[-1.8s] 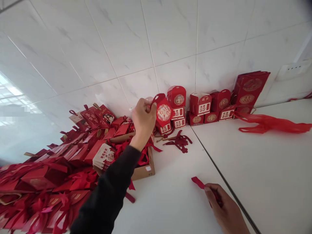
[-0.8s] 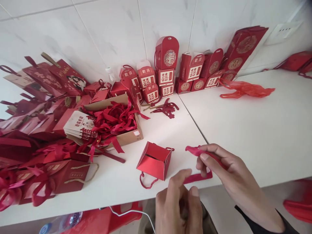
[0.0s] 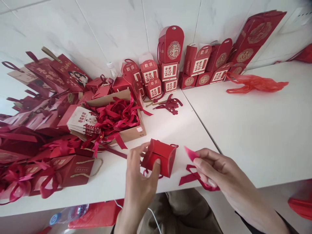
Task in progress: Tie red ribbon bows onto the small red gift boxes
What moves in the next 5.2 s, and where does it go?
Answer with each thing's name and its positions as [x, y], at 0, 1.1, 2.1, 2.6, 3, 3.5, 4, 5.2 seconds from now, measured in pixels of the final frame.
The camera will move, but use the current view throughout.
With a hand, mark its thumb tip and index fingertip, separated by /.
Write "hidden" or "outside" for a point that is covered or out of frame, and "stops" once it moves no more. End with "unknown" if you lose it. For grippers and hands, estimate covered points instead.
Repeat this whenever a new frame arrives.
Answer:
small red gift box with cord handle: [160, 157] [164, 159] [160, 161] [159, 161] [160, 163] [165, 159] [165, 159] [167, 162]
red satin ribbon: [196, 172] [188, 178] [180, 184] [157, 153] [147, 155] [165, 156] [176, 158] [172, 185]
left hand: [151, 157]/[147, 143] [162, 157]/[166, 161] [143, 156]/[147, 154] [146, 155]/[150, 153] [134, 152]/[139, 157] [107, 166]/[107, 170] [147, 162]/[149, 164] [175, 196]/[173, 193]
right hand: [194, 156]/[193, 167] [180, 150]/[177, 152] [164, 148]/[162, 152] [161, 149]/[160, 152] [164, 147]/[162, 144] [188, 160]/[186, 151] [185, 163]/[184, 167] [178, 178]/[172, 179]

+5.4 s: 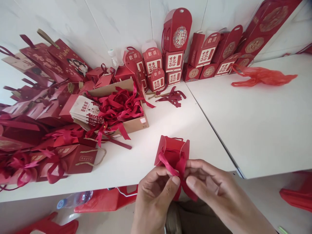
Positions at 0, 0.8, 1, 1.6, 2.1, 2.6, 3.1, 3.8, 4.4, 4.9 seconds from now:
red satin ribbon: [177, 170] [178, 176] [177, 172] [175, 168] [176, 168] [173, 165] [181, 173] [186, 175] [183, 173] [183, 180]
left hand: [179, 177]/[179, 176] [183, 175]/[181, 181] [183, 174]/[181, 169] [181, 173]/[177, 169] [178, 172]/[168, 161] [185, 174]/[170, 164] [182, 171]/[169, 168] [187, 173]/[189, 172] [181, 175]/[182, 173] [184, 182]/[184, 174]
right hand: [183, 176]/[176, 167] [184, 175]/[179, 175] [184, 170]/[182, 166] [185, 171]/[183, 171] [188, 162]/[181, 166] [180, 162]/[181, 169] [190, 174]/[187, 179] [196, 165]/[194, 171] [191, 181]/[188, 178] [199, 194]/[202, 206]

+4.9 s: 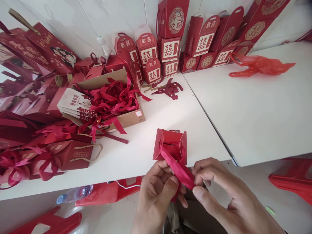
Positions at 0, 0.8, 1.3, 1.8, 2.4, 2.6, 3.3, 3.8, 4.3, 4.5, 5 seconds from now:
left hand: [180, 173]/[180, 165] [181, 171]/[178, 174] [180, 167]/[177, 177] [183, 170]/[184, 171] [184, 168]/[182, 173] [184, 169]/[182, 174] [186, 171]/[186, 174] [184, 169]/[184, 172] [166, 171]/[180, 165] [173, 170]/[183, 168] [180, 171]/[182, 177]
right hand: [194, 183]/[198, 195] [195, 184]/[198, 190] [186, 192]/[172, 194] [187, 158]/[194, 172] [195, 192]/[192, 179] [199, 195]/[195, 185] [192, 168]/[186, 168] [193, 168]/[189, 175] [201, 191]/[196, 182] [193, 177]/[188, 169] [187, 176]/[183, 181]

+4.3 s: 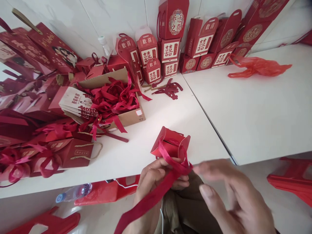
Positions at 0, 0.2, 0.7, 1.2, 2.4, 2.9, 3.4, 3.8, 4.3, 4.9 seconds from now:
red satin ribbon: [177, 170] [178, 169] [175, 172] [176, 165] [173, 164] [174, 162] [167, 159] [178, 171] [182, 169] [184, 170]
left hand: [166, 168]/[180, 162] [172, 167]/[183, 165] [179, 167]/[181, 174] [177, 165]/[174, 166] [180, 169]/[192, 187] [181, 169]/[182, 170] [181, 168]/[182, 170] [177, 165]/[182, 170] [185, 170]/[185, 174] [185, 168]/[185, 171]
right hand: [200, 187]/[195, 178] [192, 175]/[188, 167] [186, 173]/[182, 178] [184, 164]/[184, 165] [183, 165]/[186, 166] [184, 166]/[186, 171] [176, 161]/[175, 166] [194, 175]/[189, 164] [197, 173]/[196, 174] [193, 176]/[195, 175]

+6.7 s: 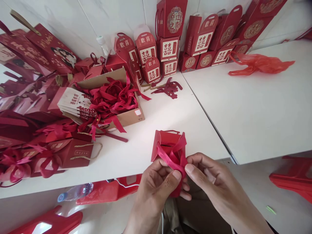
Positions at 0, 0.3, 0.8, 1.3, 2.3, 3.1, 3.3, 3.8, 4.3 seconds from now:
red satin ribbon: [176, 163] [176, 163] [174, 162] [175, 165] [173, 165] [170, 167] [176, 168] [176, 164] [174, 165]
left hand: [183, 170]/[183, 171] [182, 170]/[181, 174] [181, 167]/[178, 167] [169, 165]/[171, 167] [179, 173]/[168, 172] [180, 174]/[173, 165] [177, 172]/[177, 167] [179, 168]/[178, 170] [173, 165]/[179, 170]
right hand: [184, 165]/[183, 174] [181, 164]/[182, 177] [180, 164]/[181, 174] [181, 159]/[184, 174] [185, 163]/[187, 162] [181, 171]/[178, 173] [188, 164]/[182, 167] [186, 162]/[181, 157] [187, 161]/[186, 173]

